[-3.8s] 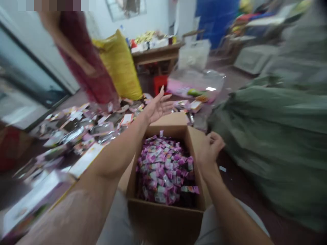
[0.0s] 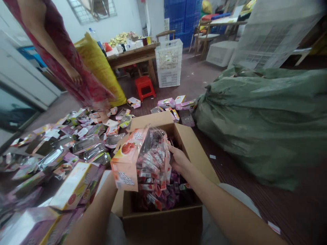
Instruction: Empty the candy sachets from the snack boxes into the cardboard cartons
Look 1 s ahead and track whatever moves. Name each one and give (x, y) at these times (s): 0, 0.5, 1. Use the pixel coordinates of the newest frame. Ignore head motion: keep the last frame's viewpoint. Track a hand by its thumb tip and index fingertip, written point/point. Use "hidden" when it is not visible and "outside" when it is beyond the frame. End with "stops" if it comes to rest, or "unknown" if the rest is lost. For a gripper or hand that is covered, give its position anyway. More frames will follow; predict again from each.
orange grapefruit snack box: (133, 157) (161, 83) hidden
right hand: (165, 144)/(163, 145) (180, 135)/(176, 138) unknown

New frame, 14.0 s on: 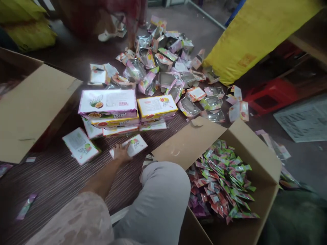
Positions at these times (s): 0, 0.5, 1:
green and pink guava snack box: (130, 147) (155, 147) (276, 221)
left hand: (132, 157)/(128, 143) (144, 168)/(148, 130) unknown

